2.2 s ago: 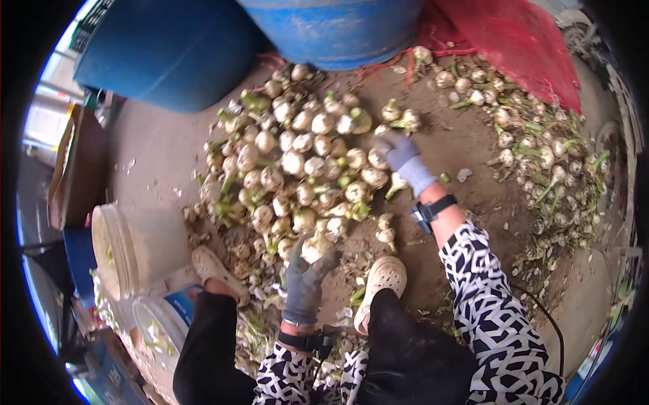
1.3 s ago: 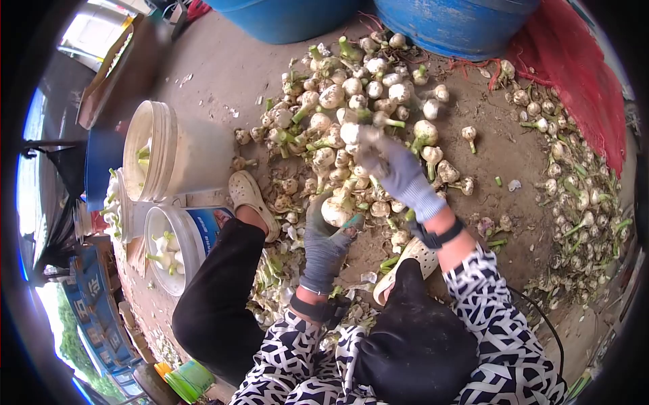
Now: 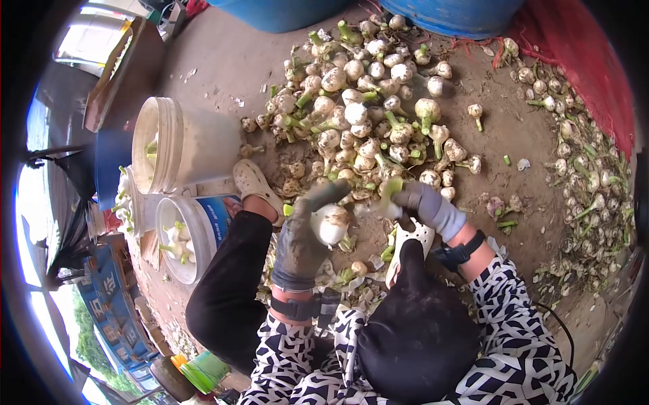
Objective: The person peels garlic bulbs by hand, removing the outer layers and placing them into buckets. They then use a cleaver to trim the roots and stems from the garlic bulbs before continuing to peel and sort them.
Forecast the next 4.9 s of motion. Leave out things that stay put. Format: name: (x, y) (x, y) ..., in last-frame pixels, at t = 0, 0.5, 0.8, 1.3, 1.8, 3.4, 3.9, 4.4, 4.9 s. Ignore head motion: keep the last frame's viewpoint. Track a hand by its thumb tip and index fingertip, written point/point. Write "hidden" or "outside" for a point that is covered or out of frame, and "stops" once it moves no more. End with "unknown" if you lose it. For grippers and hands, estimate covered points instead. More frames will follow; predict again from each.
garlic bulb with green stem: (330, 224) (321, 228) (312, 236) (279, 238) (249, 225) hidden hidden hidden hidden
garlic bulb with green stem: hidden hidden hidden hidden hidden (347, 224) (331, 228) (297, 188) hidden
left hand: (303, 203)/(332, 190) (308, 217)/(319, 195) (282, 220)/(312, 199) (255, 216)/(279, 185) (225, 225)/(238, 205) (331, 209)/(344, 203) (308, 202)/(325, 191) (272, 183)/(291, 169) (402, 220)/(412, 225)
right hand: (394, 204)/(391, 215) (329, 247)/(346, 224) (328, 237)/(338, 244) (319, 238)/(315, 224) (351, 247)/(351, 238) (364, 218)/(358, 227) (392, 230)/(389, 242) (436, 241)/(424, 258) (409, 211)/(420, 199)

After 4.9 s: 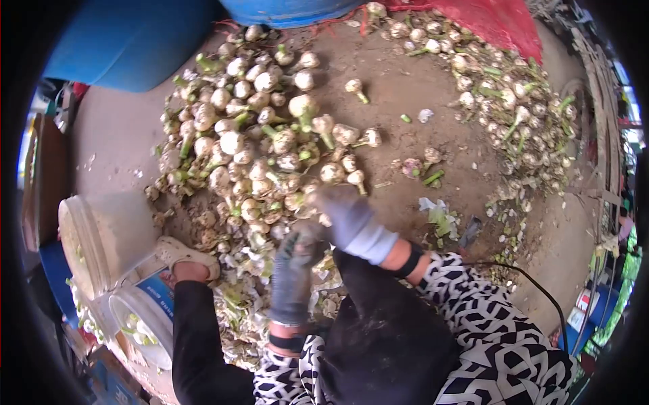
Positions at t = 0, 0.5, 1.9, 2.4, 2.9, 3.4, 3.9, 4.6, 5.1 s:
garlic bulb with green stem: hidden (340, 216) (311, 218) (297, 233) (259, 247) (210, 235) hidden hidden hidden
garlic bulb with green stem: hidden hidden hidden hidden hidden hidden (359, 174) (309, 211) (301, 220)
left hand: (302, 232)/(319, 231) (359, 227)/(358, 218) (321, 213)/(323, 198) (321, 233)/(298, 211) (220, 238)/(254, 206) (188, 240)/(197, 225) (168, 289)/(177, 265) (324, 225)/(299, 197) (295, 221)/(296, 195)
right hand: (312, 217)/(317, 201) (357, 203)/(364, 205) (344, 210)/(352, 216) (316, 221)/(307, 232) (332, 218)/(342, 232) (343, 263)/(330, 261) (360, 187)/(362, 166) (318, 212)/(311, 200) (323, 209)/(312, 209)

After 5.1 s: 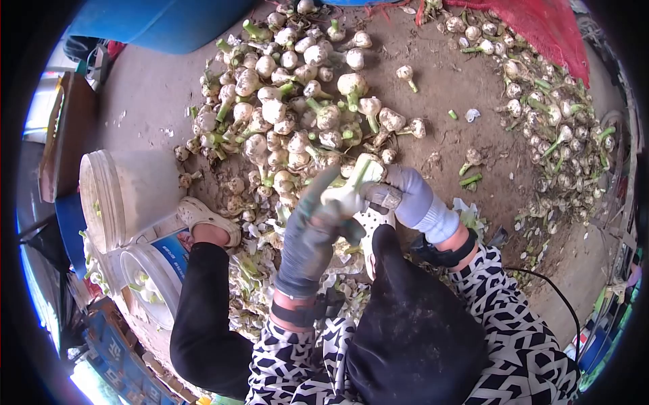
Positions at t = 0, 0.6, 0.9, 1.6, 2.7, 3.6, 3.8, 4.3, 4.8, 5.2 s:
garlic bulb with green stem: (341, 201) (310, 212) (291, 217) (288, 193) hidden hidden hidden hidden hidden hidden
garlic bulb with green stem: hidden hidden hidden hidden (339, 192) (298, 217) (279, 247) (258, 235) (270, 231) (217, 249)
left hand: (336, 201)/(340, 174) (312, 202)/(323, 205) (258, 198)/(288, 192) (262, 194)/(274, 182) (352, 203)/(323, 171) (297, 208)/(280, 181) (241, 200)/(292, 202) (251, 233)/(255, 209) (243, 230)/(255, 206) (179, 241)/(185, 221)
right hand: (365, 193)/(353, 191) (352, 193)/(353, 213) (376, 230)/(374, 245) (299, 205)/(303, 191) (344, 182)/(344, 179) (316, 204)/(308, 195) (308, 248)/(298, 244) (292, 209)/(286, 225) (296, 245)/(305, 214) (338, 187)/(330, 171)

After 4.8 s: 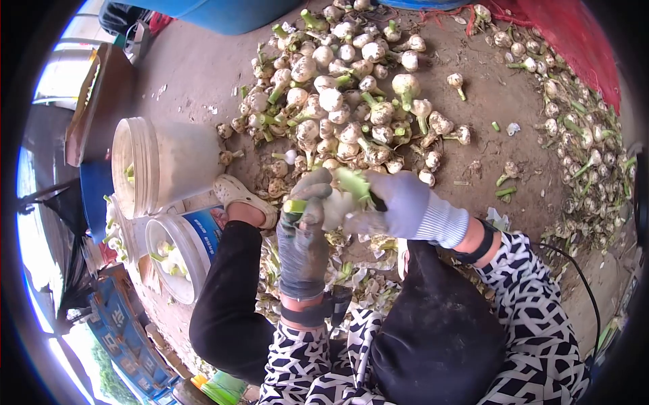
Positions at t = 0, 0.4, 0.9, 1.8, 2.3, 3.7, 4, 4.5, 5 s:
garlic bulb with green stem: (331, 210) (277, 220) (283, 187) hidden hidden hidden hidden hidden hidden
garlic bulb with green stem: hidden hidden hidden (403, 176) (392, 189) (373, 194) (363, 200) (331, 182) (341, 189)
left hand: (309, 203)/(318, 184) (236, 208)/(247, 187) (274, 192)/(287, 165) (413, 208)/(390, 173) (411, 204)/(382, 166) (365, 193)/(358, 171) (342, 199)/(351, 172) (308, 179)/(314, 168) (322, 182)/(325, 169)
right hand: (354, 227)/(364, 199) (398, 177)/(390, 161) (357, 226)/(353, 223) (414, 185)/(407, 164) (406, 183)/(403, 182) (389, 199)/(393, 172) (383, 198)/(379, 188) (390, 240)/(387, 220) (390, 176)/(392, 169)

